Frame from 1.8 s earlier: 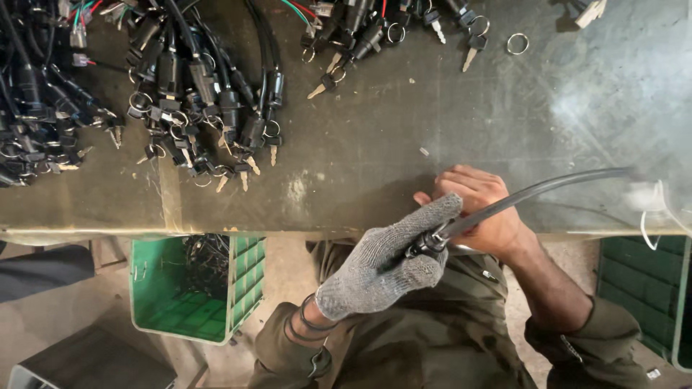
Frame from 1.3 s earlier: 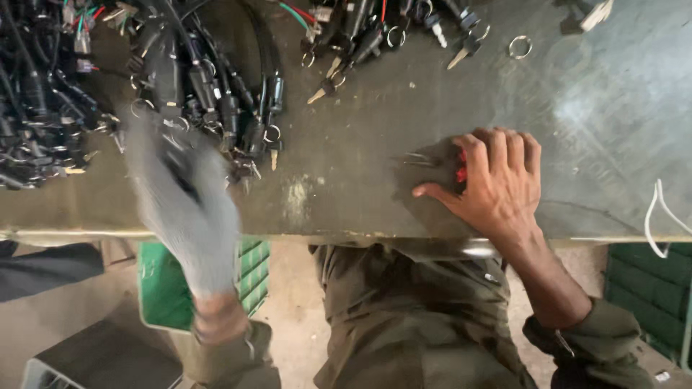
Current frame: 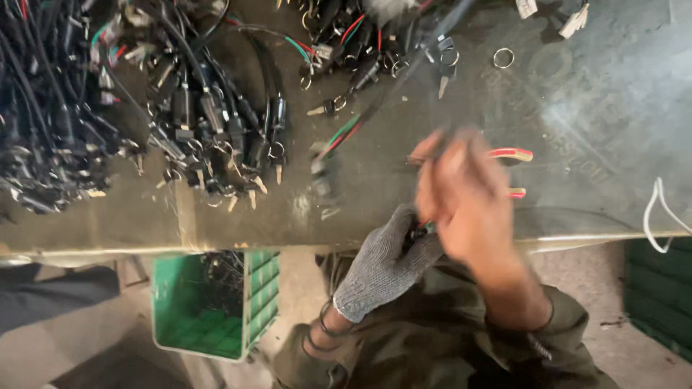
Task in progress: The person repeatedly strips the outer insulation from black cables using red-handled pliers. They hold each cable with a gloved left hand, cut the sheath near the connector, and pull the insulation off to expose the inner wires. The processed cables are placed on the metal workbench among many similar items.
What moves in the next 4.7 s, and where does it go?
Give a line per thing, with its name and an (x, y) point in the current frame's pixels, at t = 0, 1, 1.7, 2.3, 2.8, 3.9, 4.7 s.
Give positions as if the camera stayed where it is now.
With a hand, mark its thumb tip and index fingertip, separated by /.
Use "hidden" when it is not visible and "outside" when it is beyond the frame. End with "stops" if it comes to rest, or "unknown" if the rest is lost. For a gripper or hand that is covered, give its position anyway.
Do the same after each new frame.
red-handled pliers: (500, 158) (500, 158) (500, 158) (500, 158) (500, 158) (500, 158) (469, 198)
black key switch with cable: (419, 225) (387, 222) (379, 173) (371, 224) (373, 189) (420, 166) (448, 186)
black key switch with cable: (344, 135) (287, 169) stops
left hand: (431, 247)/(420, 223) (386, 243)/(397, 227) (368, 206)/(390, 189) (406, 223)/(386, 193) (407, 223)/(404, 197) (430, 217)/(431, 178) (414, 251)/(424, 216)
right hand: (451, 149)/(423, 160) (417, 234)/(417, 200) (417, 199)/(406, 172) (421, 213)/(412, 188) (422, 216)/(415, 204) (450, 207)/(452, 185) (463, 201)/(453, 167)

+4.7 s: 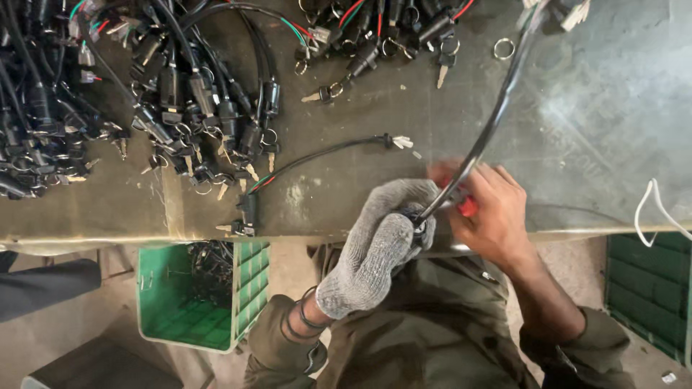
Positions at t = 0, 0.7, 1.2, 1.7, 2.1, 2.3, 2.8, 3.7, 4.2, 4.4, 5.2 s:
red-handled pliers: (465, 204) (444, 210) (452, 212) (454, 226) (435, 201) (472, 161) (498, 131) (500, 125) stops
black key switch with cable: (446, 192) (427, 188) (445, 181) (459, 213) (434, 167) (363, 185) (129, 132) stops
black key switch with cable: (288, 166) (288, 166) (288, 166) (288, 166) (288, 166) (288, 166) (323, 147) (512, 170) (482, 207) (370, 221) (376, 187)
left hand: (411, 254)/(421, 220) (427, 237)/(405, 170) (416, 224)/(405, 181) (429, 262)/(423, 192) (415, 219)/(397, 159) (352, 200)/(331, 166) (318, 169)/(302, 149) (358, 192)/(364, 165) (352, 215)/(372, 197) (384, 229)/(403, 222) (412, 185)/(383, 174)
right hand: (457, 204)/(449, 171) (437, 219)/(437, 193) (444, 219)/(461, 206) (407, 219)/(431, 199) (430, 210)/(443, 192) (450, 174)/(480, 146) (459, 152)/(515, 114) (487, 189)/(430, 204) (378, 251)/(390, 228) (412, 242)/(410, 194) (617, 90)/(554, 75)

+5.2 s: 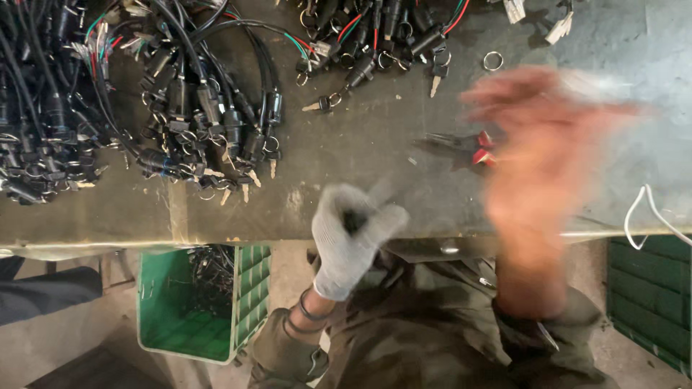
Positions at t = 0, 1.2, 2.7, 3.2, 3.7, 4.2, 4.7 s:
black key switch with cable: (368, 205) (371, 226) (382, 213) (385, 183) (411, 216) (407, 209) (403, 203)
left hand: (400, 205)/(373, 194) (406, 227)/(383, 213) (402, 242)/(406, 234) (388, 221)/(392, 196) (397, 243)/(391, 187) (390, 235)/(392, 200) (392, 234)/(389, 193)
right hand: (574, 124)/(521, 109) (428, 225)/(418, 196) (417, 247)/(391, 214) (452, 184)/(501, 139) (425, 219)/(416, 207) (410, 222)/(414, 213) (413, 222)/(419, 196)

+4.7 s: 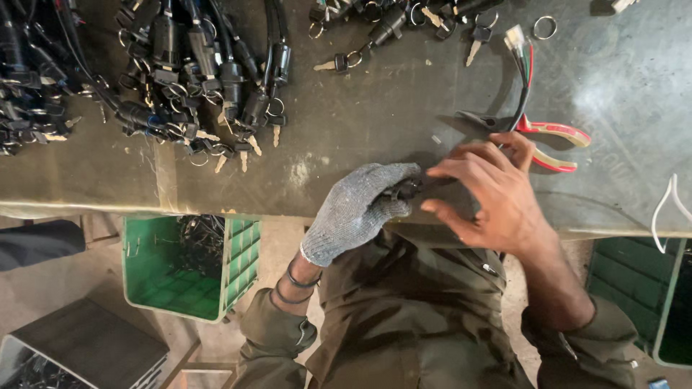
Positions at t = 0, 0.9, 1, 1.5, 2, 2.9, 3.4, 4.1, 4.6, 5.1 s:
red-handled pliers: (521, 130) (521, 130) (521, 130) (521, 130) (521, 130) (445, 198) (434, 205) (435, 208) (448, 215) (449, 156)
black key switch with cable: (427, 182) (437, 173) (437, 173) (428, 175) (438, 176) (452, 189) (432, 178) (437, 172) (464, 222) (387, 154)
left hand: (409, 213)/(411, 169) (405, 204)/(408, 165) (405, 204)/(406, 164) (409, 206)/(405, 163) (391, 205)/(409, 187) (407, 237)/(421, 194) (419, 223)/(404, 166) (392, 214)/(395, 167) (430, 274)/(444, 200) (369, 195)/(350, 132)
right hand: (433, 203)/(444, 175) (430, 188)/(431, 180) (427, 187)/(427, 179) (430, 186)/(418, 181) (461, 156)/(558, 102) (415, 196)/(447, 186) (417, 211)/(437, 183) (421, 214)/(440, 198) (396, 213)/(427, 199) (420, 166)/(460, 133)

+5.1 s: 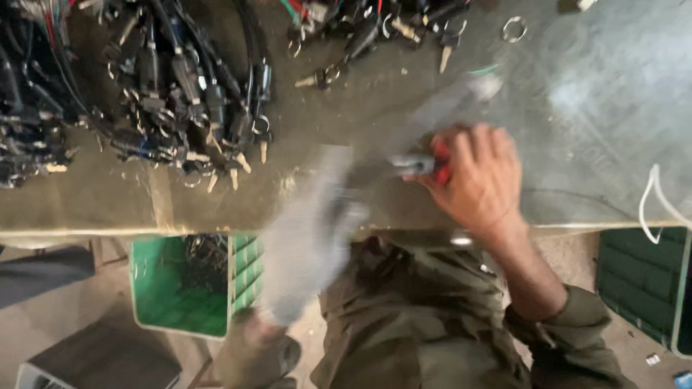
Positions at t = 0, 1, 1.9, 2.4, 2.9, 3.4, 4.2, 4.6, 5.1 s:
red-handled pliers: (436, 164) (463, 126) stops
black key switch with cable: (373, 168) (160, 93) (160, 93) (160, 93) hidden hidden hidden hidden hidden
black key switch with cable: hidden (433, 147) (496, 179) (445, 202) (466, 201) (484, 227) (373, 191) (376, 205) (376, 207)
left hand: (358, 208)/(335, 150) (432, 191)/(401, 146) (401, 194)/(402, 156) (404, 145)/(402, 139) (423, 223)/(422, 188) (442, 249)/(445, 231) (404, 207)/(395, 182) (410, 221)/(400, 191) (417, 225)/(405, 181)
right hand: (410, 175)/(445, 142) (462, 129)/(443, 119) (508, 191)/(476, 192) (423, 237)/(427, 219) (479, 209)/(469, 173) outside/(691, 130) (433, 209)/(418, 188) (435, 213)/(425, 187) (419, 205)/(427, 183)

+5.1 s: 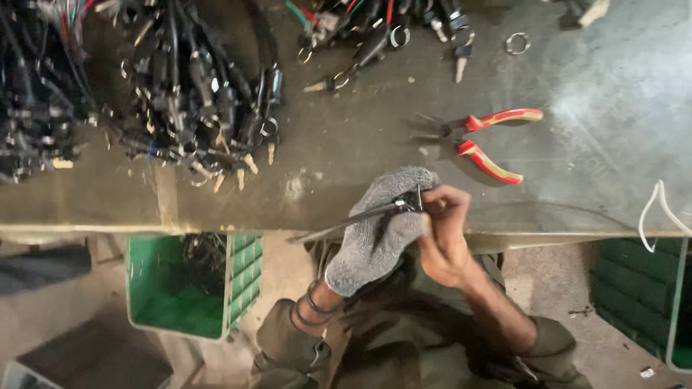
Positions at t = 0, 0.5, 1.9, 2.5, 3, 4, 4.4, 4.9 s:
red-handled pliers: (467, 135) (486, 152) (457, 208) (447, 217) (481, 141) (493, 130) stops
black key switch with cable: (381, 211) (348, 189) (377, 193) (395, 191) (364, 192) (382, 223) (384, 196) (385, 176)
left hand: (422, 229)/(410, 187) (364, 206)/(382, 174) (391, 217)/(412, 189) (375, 205)/(420, 225) (361, 205)/(392, 190) (415, 227)/(400, 194) (418, 228)/(405, 197) (415, 227)/(424, 195)
right hand: (422, 210)/(430, 189) (476, 169)/(488, 141) (454, 184)/(513, 195) (445, 174)/(494, 182) (453, 165)/(496, 113) (428, 222)/(424, 191) (429, 214)/(417, 203) (417, 211)/(420, 230)

